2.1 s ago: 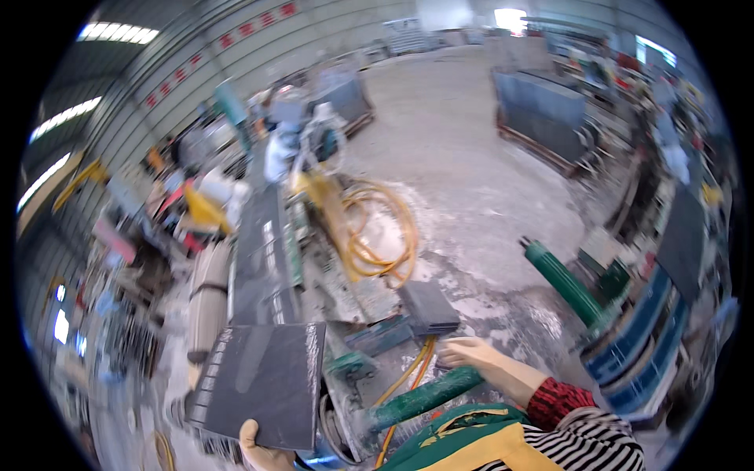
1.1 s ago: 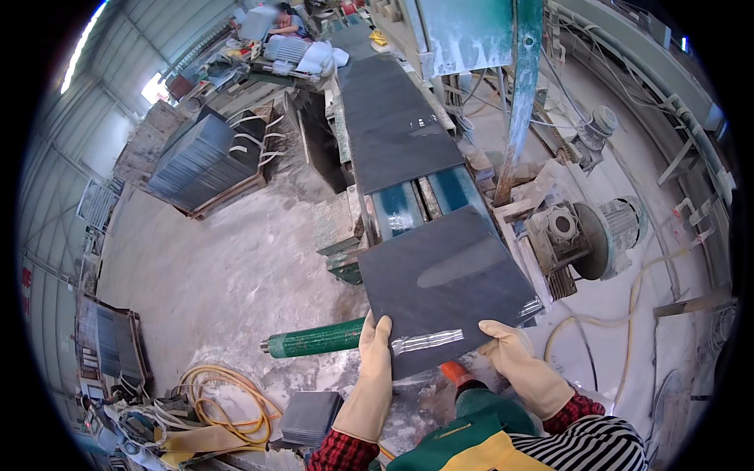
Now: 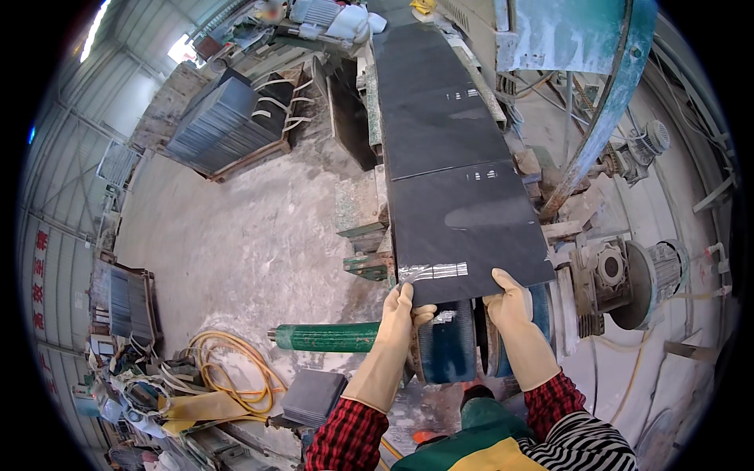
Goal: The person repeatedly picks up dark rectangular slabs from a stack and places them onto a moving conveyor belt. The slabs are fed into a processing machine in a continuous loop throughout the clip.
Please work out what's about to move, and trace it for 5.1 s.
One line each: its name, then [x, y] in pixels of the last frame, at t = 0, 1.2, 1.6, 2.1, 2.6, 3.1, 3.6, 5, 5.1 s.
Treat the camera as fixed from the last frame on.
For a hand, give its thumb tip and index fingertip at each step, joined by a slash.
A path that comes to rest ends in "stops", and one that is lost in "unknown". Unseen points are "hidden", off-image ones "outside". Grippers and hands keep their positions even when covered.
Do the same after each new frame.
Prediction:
left hand: [407, 283]/[417, 284] outside/[294, 468] outside outside outside outside outside outside outside
right hand: [494, 272]/[496, 263] [374, 373]/[361, 378] [318, 451]/[318, 453] outside outside/[291, 470] [359, 384]/[363, 386] [343, 403]/[346, 404] [353, 408]/[358, 407] [353, 408]/[358, 407]

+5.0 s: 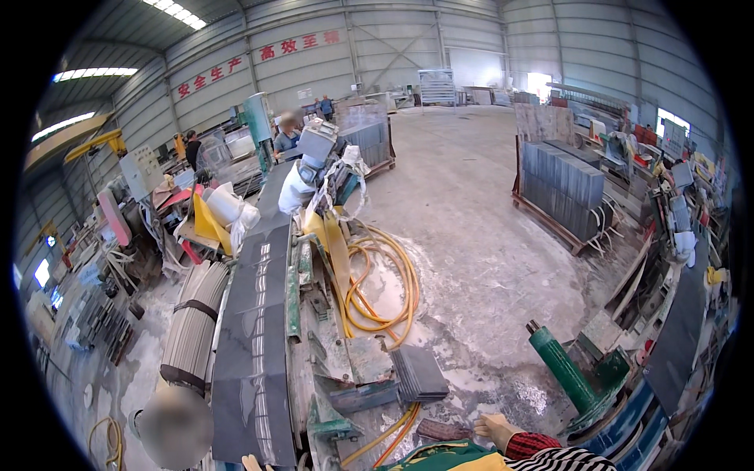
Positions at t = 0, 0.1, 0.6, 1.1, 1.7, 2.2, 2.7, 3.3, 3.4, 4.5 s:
left hand: [267, 467]/[251, 458] [267, 468]/[251, 458] [248, 448]/[234, 443] [253, 447]/[241, 445] [252, 452]/[241, 449] [253, 456]/[241, 452] [253, 461]/[241, 455] [254, 464]/[241, 457] [254, 464]/[242, 457] [260, 468]/[246, 464]
right hand: [480, 416]/[477, 419] [480, 416]/[477, 419] [484, 415]/[481, 419] [479, 415]/[478, 418] [480, 411]/[477, 414] [474, 411]/[474, 416] [476, 416]/[475, 420] [478, 421]/[476, 423] [478, 422]/[476, 424] [464, 408]/[463, 412]

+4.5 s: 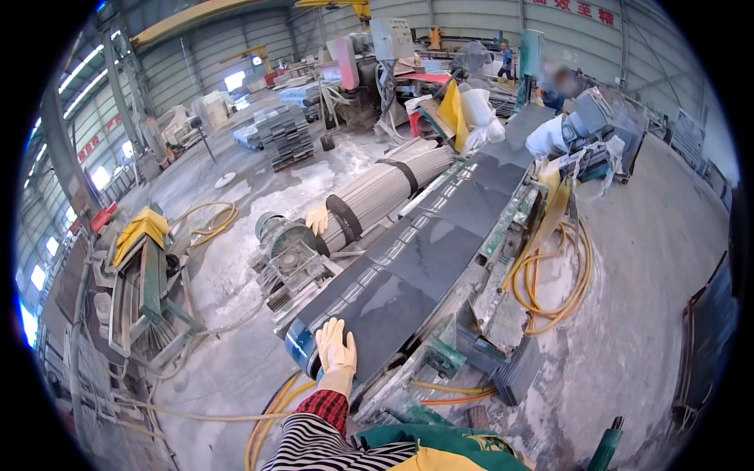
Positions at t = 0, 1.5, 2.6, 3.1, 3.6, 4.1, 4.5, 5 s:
dark rectangular stone slab: [368, 316] [368, 316] [359, 329] [362, 327] [355, 330] [460, 383] outside hidden
left hand: [350, 334]/[342, 322] [338, 347]/[327, 331] [308, 351]/[310, 349] [300, 312]/[321, 314] [310, 329]/[324, 315] [355, 368]/[386, 357] [554, 461]/[555, 462] outside
right hand: [524, 430]/[519, 433] [522, 453]/[518, 454] [516, 457]/[514, 458] [524, 464]/[522, 464] [535, 452]/[531, 451] [557, 411]/[547, 400] outside unknown

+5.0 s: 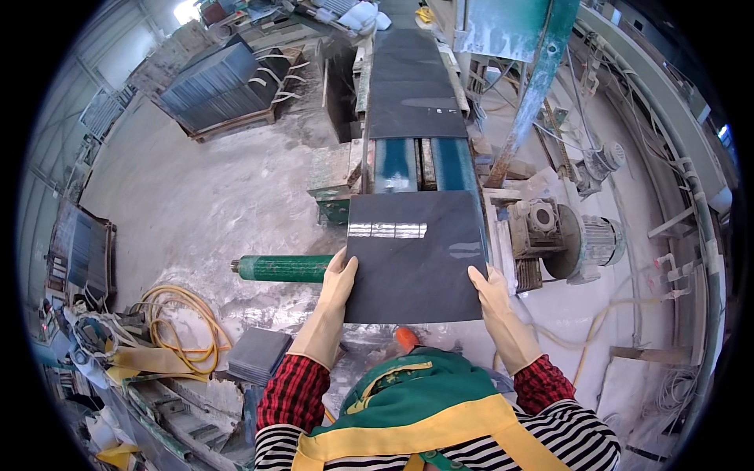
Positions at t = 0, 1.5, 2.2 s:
dark rectangular stone slab: [415, 257] [421, 187] [419, 168]
left hand: [354, 260]/[357, 248] [397, 243]/[409, 216] [397, 218]/[405, 194]
right hand: [469, 269]/[465, 266] [440, 239]/[438, 215] [439, 216]/[436, 193]

